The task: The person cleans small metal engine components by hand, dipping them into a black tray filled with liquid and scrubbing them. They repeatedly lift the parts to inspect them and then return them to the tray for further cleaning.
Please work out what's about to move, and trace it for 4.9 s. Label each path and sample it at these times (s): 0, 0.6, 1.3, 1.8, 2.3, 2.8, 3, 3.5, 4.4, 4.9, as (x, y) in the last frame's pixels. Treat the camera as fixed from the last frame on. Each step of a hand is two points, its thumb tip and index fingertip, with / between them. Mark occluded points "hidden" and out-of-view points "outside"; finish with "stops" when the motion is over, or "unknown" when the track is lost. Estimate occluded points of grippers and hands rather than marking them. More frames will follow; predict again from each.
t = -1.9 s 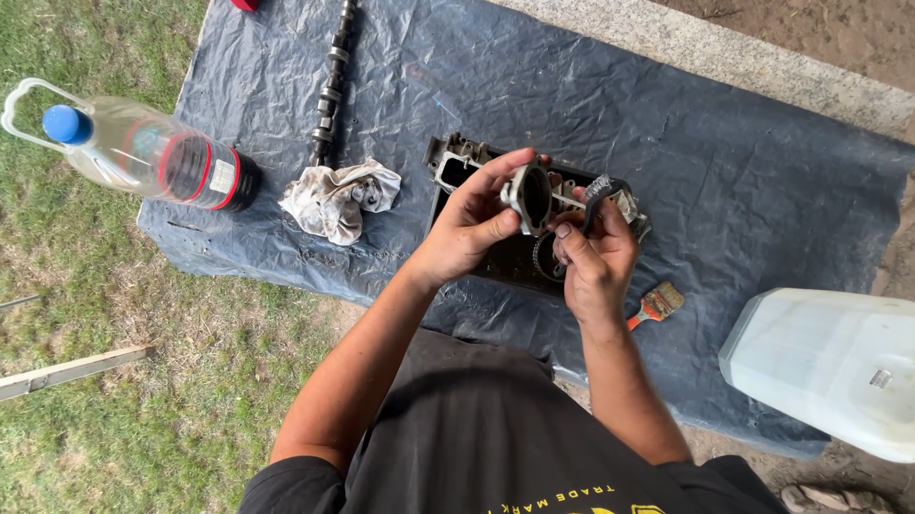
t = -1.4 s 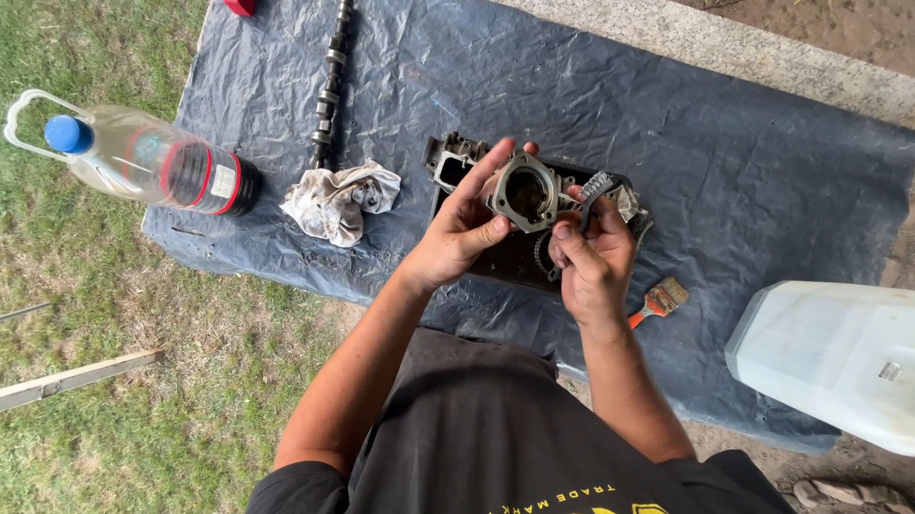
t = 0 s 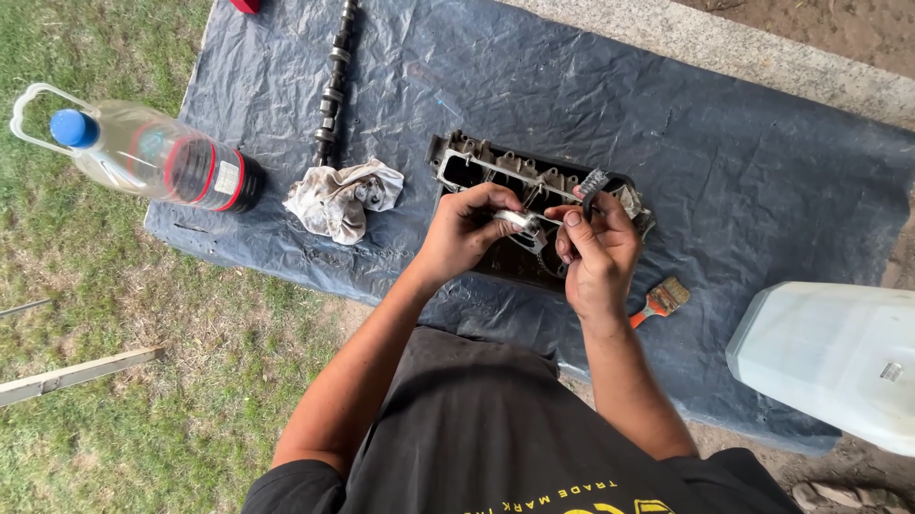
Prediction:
round silver metal engine cover: (518, 223) (508, 214) (478, 233) hidden hidden hidden hidden (477, 239) hidden hidden
small black-handled wire brush: (588, 203) (556, 202) (509, 240) hidden hidden hidden hidden (491, 242) hidden hidden
left hand: (526, 226)/(520, 208) (508, 210)/(502, 201) (465, 244)/(468, 232) (477, 231)/(470, 221) (543, 281)/(547, 276) (485, 248)/(490, 242) (463, 233)/(468, 225) (460, 229)/(466, 223) (459, 224)/(467, 212) (463, 227)/(471, 219)
right hand: (571, 213)/(576, 193) (557, 209)/(550, 199) (507, 243)/(503, 237) (506, 246)/(504, 237) (556, 295)/(553, 287) (512, 252)/(511, 246) (497, 242)/(495, 236) (493, 244)/(488, 240) (493, 227)/(488, 224) (496, 231)/(491, 229)

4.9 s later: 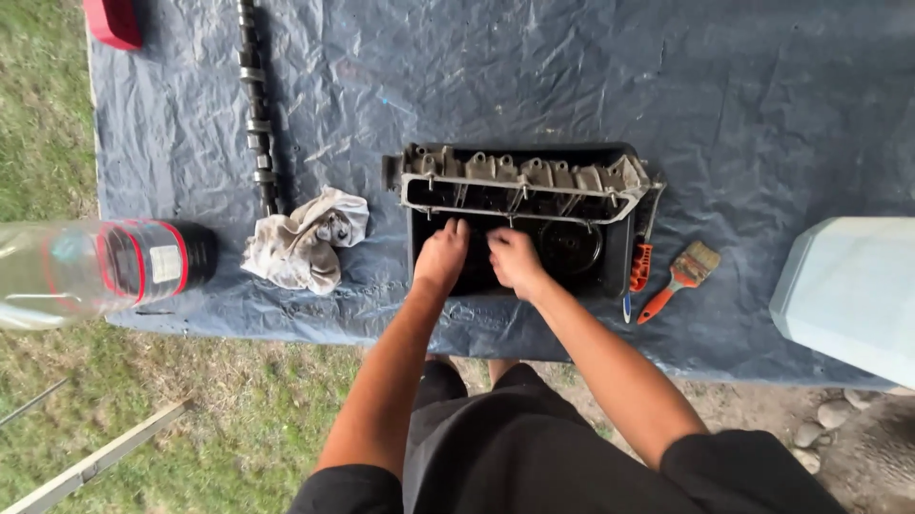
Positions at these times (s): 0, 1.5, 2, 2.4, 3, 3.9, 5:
round silver metal engine cover: hidden (484, 241) (508, 249) (496, 237) (501, 249) (497, 248) (502, 241)
small black-handled wire brush: hidden (512, 238) (530, 245) (521, 244) (524, 248) stops
left hand: (452, 238)/(459, 226) (464, 238)/(470, 229) (494, 237)/(498, 229) (490, 235)/(489, 225) (489, 236)/(490, 236) (482, 240)/(482, 239) (490, 235)/(486, 237)
right hand: (489, 237)/(484, 235) (516, 242)/(511, 236) (531, 244)/(524, 241) (526, 247)/(521, 241) (527, 251)/(520, 244) stops

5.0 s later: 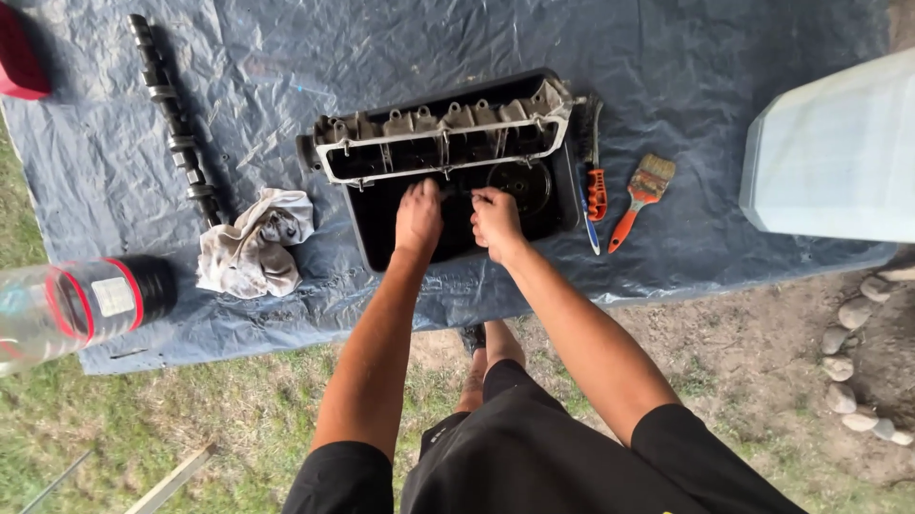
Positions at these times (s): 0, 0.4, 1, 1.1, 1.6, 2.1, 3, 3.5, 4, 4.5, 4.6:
round silver metal engine cover: (450, 198) (448, 197) (439, 204) (445, 204) (446, 200) (446, 201) (445, 201) (444, 201) (445, 202) (443, 228) (450, 266)
small black-handled wire brush: (470, 196) (467, 202) (461, 205) (466, 201) (465, 197) (465, 200) (465, 200) (462, 200) (456, 200) (505, 208) (516, 218)
left hand: (436, 195)/(432, 197) (435, 193)/(432, 197) (421, 202)/(423, 201) (428, 201)/(430, 202) (426, 200)/(428, 199) (427, 199)/(432, 194) (425, 204)/(429, 203) (424, 201)/(427, 197) (432, 204)/(434, 202) (440, 233)/(445, 221) (443, 258)/(463, 257)
right hand: (475, 196)/(468, 193) (469, 202)/(463, 198) (465, 206)/(458, 202) (470, 202)/(462, 200) (467, 198)/(460, 197) (468, 202)/(462, 198) (468, 200)/(460, 197) (466, 202)/(460, 197) (458, 201)/(451, 196) (505, 201)/(498, 212) (514, 211)/(504, 224)

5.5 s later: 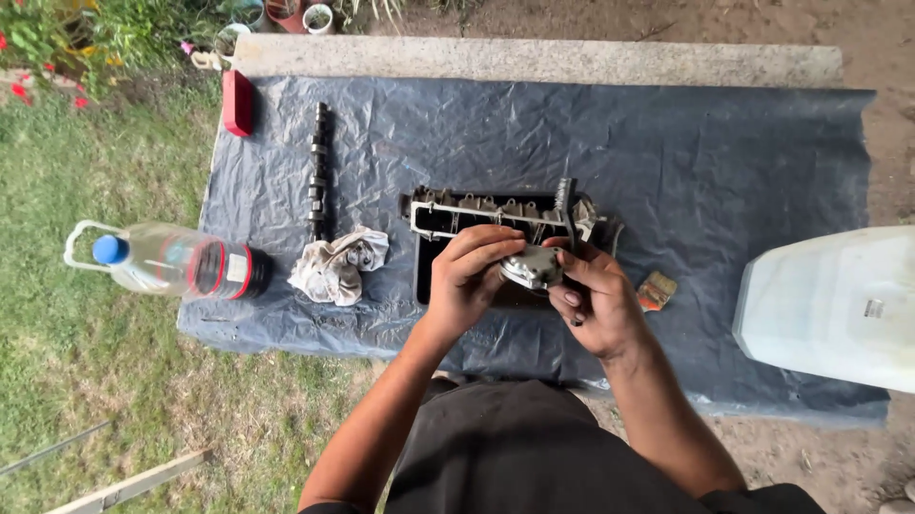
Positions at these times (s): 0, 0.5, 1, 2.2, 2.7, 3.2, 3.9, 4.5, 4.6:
round silver metal engine cover: (532, 266) (516, 233) (497, 221) (479, 196) (482, 215) (491, 221) (470, 246) (465, 272) (465, 272)
small black-handled wire brush: (568, 221) (561, 204) (558, 182) (528, 189) (557, 199) (564, 192) (518, 229) (489, 270) (486, 269)
left hand: (516, 261)/(522, 243) (509, 234)/(507, 217) (484, 219)/(486, 201) (499, 230)/(470, 168) (491, 227)/(466, 198) (489, 231)/(468, 217) (465, 246)/(464, 240) (466, 277)/(453, 258) (467, 281)/(456, 262)
right hand: (564, 256)/(548, 244) (551, 228)/(536, 222) (526, 212)/(523, 201) (503, 224)/(504, 204) (510, 223)/(518, 217) (521, 215)/(525, 212) (520, 239)/(518, 246) (495, 274)/(490, 267) (490, 270)/(485, 266)

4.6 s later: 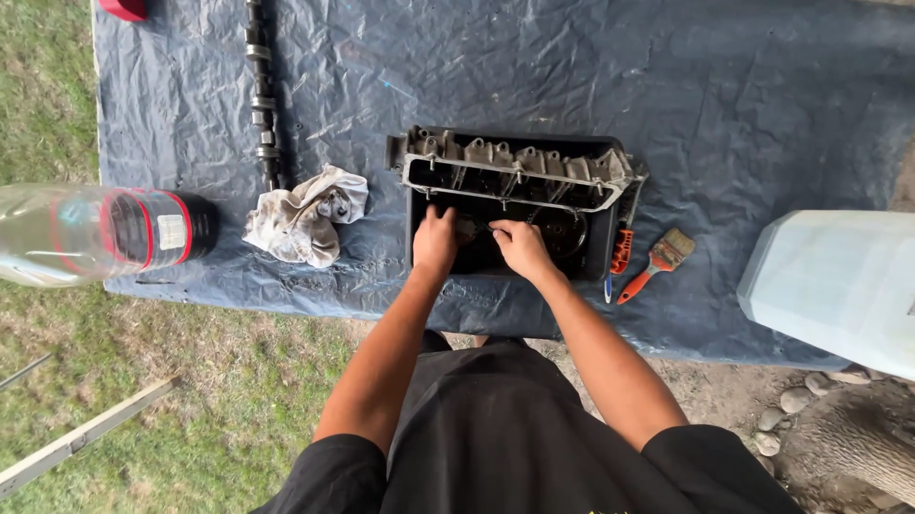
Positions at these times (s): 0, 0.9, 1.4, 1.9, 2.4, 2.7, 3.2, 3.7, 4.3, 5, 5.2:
round silver metal engine cover: (463, 228) (468, 232) (466, 232) (467, 228) (467, 232) (468, 231) (466, 232) (466, 233) (470, 235) (496, 226) (489, 225)
small black-handled wire brush: (490, 230) (496, 234) (494, 233) (492, 226) (489, 229) (492, 231) (492, 231) (495, 234) (510, 230) (537, 232) (530, 234)
left hand: (465, 239)/(452, 218) (458, 232)/(443, 209) (449, 221)/(445, 212) (451, 221)/(446, 212) (445, 221)/(446, 216) (446, 220)/(445, 213) (446, 218)/(445, 216) (449, 219)/(446, 214) (452, 233)/(456, 219) (498, 241)/(494, 229) (494, 243)/(490, 232)
right hand: (496, 233)/(489, 226) (498, 234)/(494, 235) (497, 234)/(493, 235) (495, 228)/(490, 230) (491, 229)/(486, 232) (495, 232)/(491, 234) (498, 233)/(493, 234) (500, 237)/(497, 237) (522, 237)/(515, 231) (542, 247)/(541, 237) (535, 249)/(534, 240)

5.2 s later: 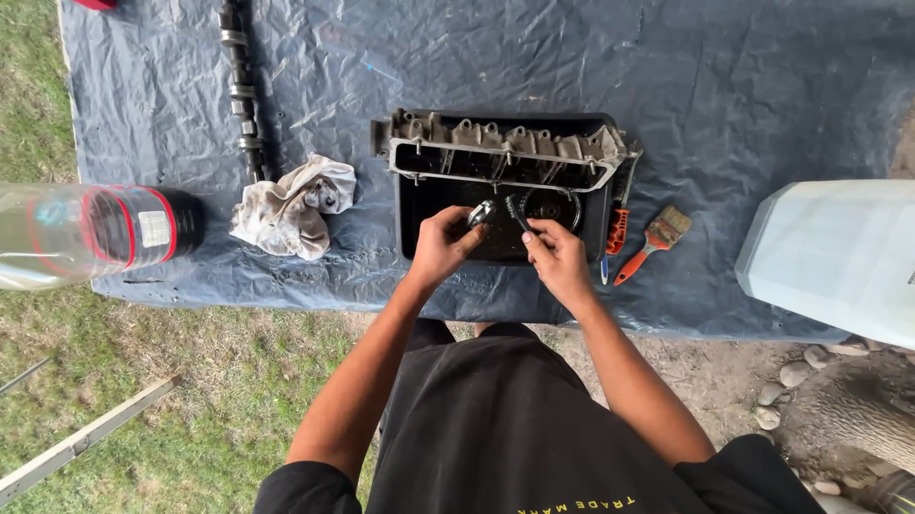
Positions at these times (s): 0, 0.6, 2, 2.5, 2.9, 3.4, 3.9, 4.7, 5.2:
round silver metal engine cover: (480, 213) (473, 218) (512, 218) (522, 215) (509, 219) (469, 221) stops
small black-handled wire brush: (522, 220) (501, 225) (536, 204) (554, 194) (541, 206) (499, 231) (479, 215) (486, 223) (482, 216)
left hand: (486, 230)/(481, 219) (474, 222)/(479, 222) (495, 218)/(508, 213) (513, 226)/(518, 216) (509, 227)/(498, 205) (466, 218)/(457, 212) (451, 227)/(453, 228) stops
right hand: (528, 235)/(526, 225) (508, 238)/(501, 224) (541, 226)/(535, 217) (543, 218)/(545, 204) (531, 228)/(539, 214) (509, 239)/(497, 225) (485, 217)/(478, 216) (496, 226)/(490, 223) (488, 219)/(484, 216)

